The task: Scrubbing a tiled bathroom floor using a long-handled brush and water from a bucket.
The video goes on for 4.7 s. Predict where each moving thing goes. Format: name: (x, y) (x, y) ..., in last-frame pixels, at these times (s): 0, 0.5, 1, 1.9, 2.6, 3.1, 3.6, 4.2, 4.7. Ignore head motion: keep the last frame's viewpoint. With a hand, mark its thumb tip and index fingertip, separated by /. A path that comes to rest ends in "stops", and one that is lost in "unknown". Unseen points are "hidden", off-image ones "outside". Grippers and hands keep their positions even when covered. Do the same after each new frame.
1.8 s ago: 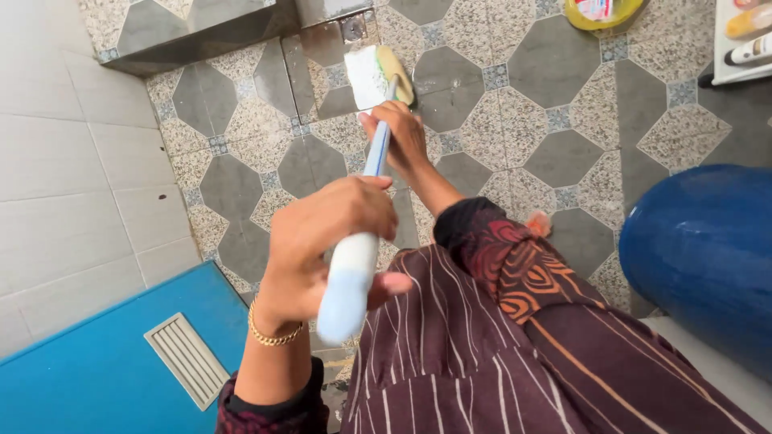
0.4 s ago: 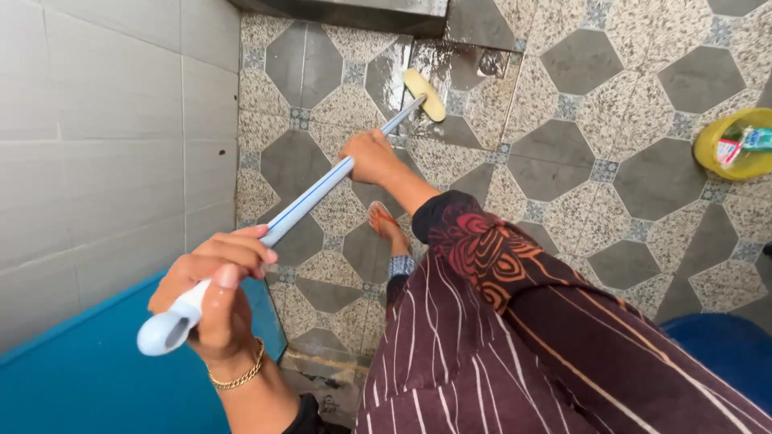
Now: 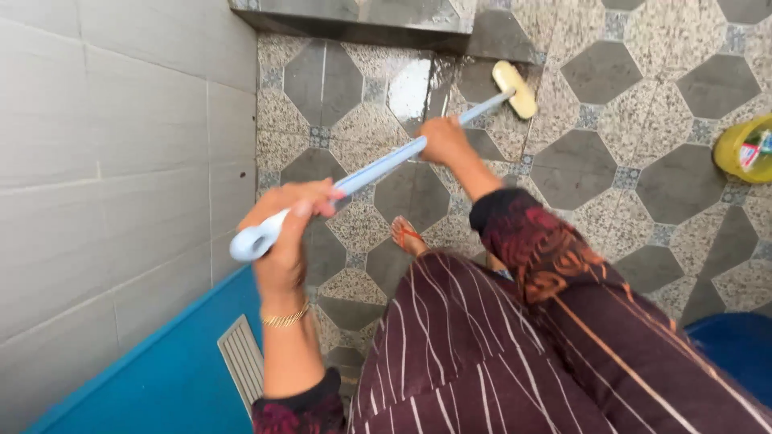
long-handled blue scrub brush with yellow head: (396, 157) (383, 138) (467, 174) (571, 117) (658, 114) outside (602, 136) outside outside
left hand: (305, 204)/(315, 219) (292, 176)/(298, 196) (393, 186)/(399, 201) (664, 198)/(628, 220) outside/(751, 264) (612, 90)/(607, 96) (728, 241)/(704, 258) outside outside
right hand: (424, 153)/(418, 151) (411, 143)/(403, 139) (482, 178)/(485, 173) (516, 89)/(526, 111) (563, 99)/(578, 125) (517, 61)/(528, 40) (527, 114)/(540, 132) (715, 143)/(726, 168) outside

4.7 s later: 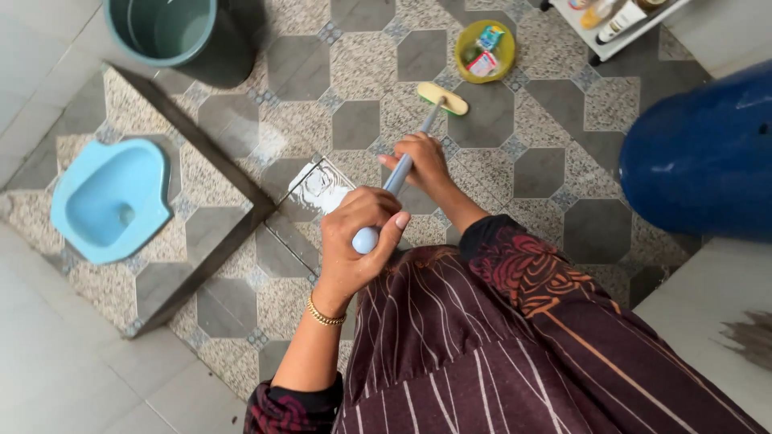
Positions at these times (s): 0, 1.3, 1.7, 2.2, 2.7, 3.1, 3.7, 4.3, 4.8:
long-handled blue scrub brush with yellow head: (403, 166) outside outside outside outside outside outside outside outside
left hand: (407, 209)/(395, 238) outside outside outside outside outside outside outside outside
right hand: (381, 158)/(401, 162) outside/(461, 15) outside outside outside outside outside outside outside

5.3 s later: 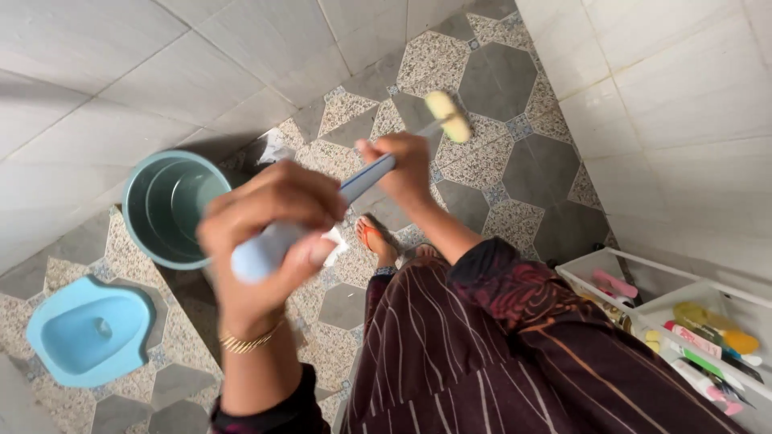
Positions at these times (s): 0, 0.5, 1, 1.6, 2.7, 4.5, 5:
long-handled blue scrub brush with yellow head: (372, 175) (413, 77) (342, 51) (367, 78) (490, 141) (491, 364) (422, 281)
left hand: (345, 236)/(332, 239) (374, 73)/(359, 100) (271, 42)/(272, 71) (343, 129)/(318, 136) (621, 299)/(589, 306) outside outside/(459, 416)
right hand: (360, 141)/(389, 170) (416, 74)/(430, 88) (357, 69)/(365, 72) (366, 69)/(386, 95) (453, 87)/(456, 104) (443, 283)/(437, 262) (410, 219)/(414, 218)

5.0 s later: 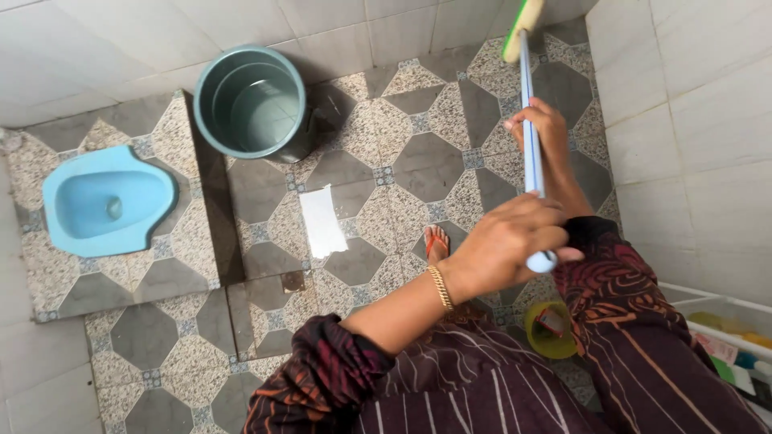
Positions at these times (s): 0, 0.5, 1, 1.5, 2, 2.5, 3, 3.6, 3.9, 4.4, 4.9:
long-handled blue scrub brush with yellow head: (532, 147) (532, 119) (436, 119) (323, 184) (300, 249) (214, 372) (292, 296) (230, 352) (255, 317) (243, 372) (362, 292)
left hand: (581, 258)/(563, 244) (527, 153)/(525, 140) (449, 158)/(442, 168) (327, 232)/(329, 247) (289, 316)/(295, 330) outside (237, 393)/(236, 409) outside (203, 416)/(213, 433) outside (328, 374)/(324, 393)
right hand: (512, 120)/(514, 122) (517, 122)/(524, 118) (421, 123)/(432, 124) (319, 183)/(331, 181) (305, 241)/(317, 238) (225, 359)/(250, 348) (307, 267)/(325, 266) (249, 311)/(269, 316) (273, 287)/(284, 286) (258, 327)/(276, 333) (367, 266)/(373, 269)

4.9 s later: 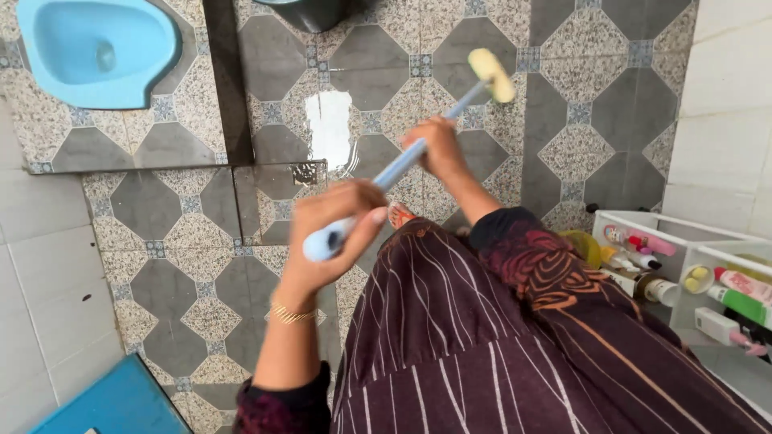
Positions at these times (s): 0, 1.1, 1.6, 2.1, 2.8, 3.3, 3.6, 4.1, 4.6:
long-handled blue scrub brush with yellow head: (408, 157) (509, 279) (390, 366) outside outside outside outside (536, 425) outside
left hand: (388, 211)/(376, 236) (509, 394)/(502, 395) outside outside outside outside outside outside outside
right hand: (402, 146)/(410, 151) (490, 238)/(501, 236) (381, 298)/(391, 296) (343, 393)/(355, 395) (515, 401)/(517, 397) outside outside (562, 420)/(571, 411) outside

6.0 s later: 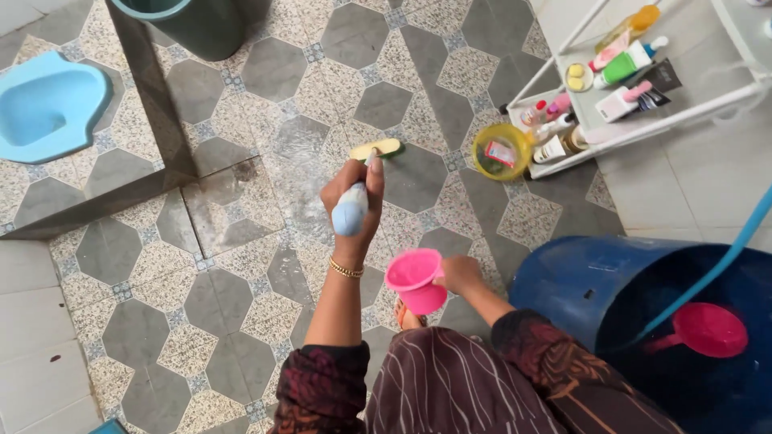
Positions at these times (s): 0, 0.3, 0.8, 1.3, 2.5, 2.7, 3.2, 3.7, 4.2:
long-handled blue scrub brush with yellow head: (361, 183) (319, 174) (373, 190) (441, 208) (410, 205) (372, 201) (286, 201) (343, 237) (411, 268)
pink plastic water dipper: (417, 280) (428, 118) (463, 148) (731, 301) (706, 338) (659, 302) outside (642, 208) (637, 318)
left hand: (374, 160)/(371, 187) (333, 147)/(338, 176) (391, 169)/(386, 166) (465, 185)/(458, 195) (435, 187)/(432, 186) (394, 188)/(398, 184) (316, 180)/(322, 179) (359, 212)/(361, 207) (431, 244)/(430, 235)
right hand: (434, 279)/(444, 269) (459, 113)/(474, 117) (500, 150)/(510, 165) (669, 325)/(676, 325) (653, 341)/(650, 344) (628, 273)/(632, 283) (455, 44)/(469, 18) (578, 224)/(610, 216) (591, 334)/(601, 331)

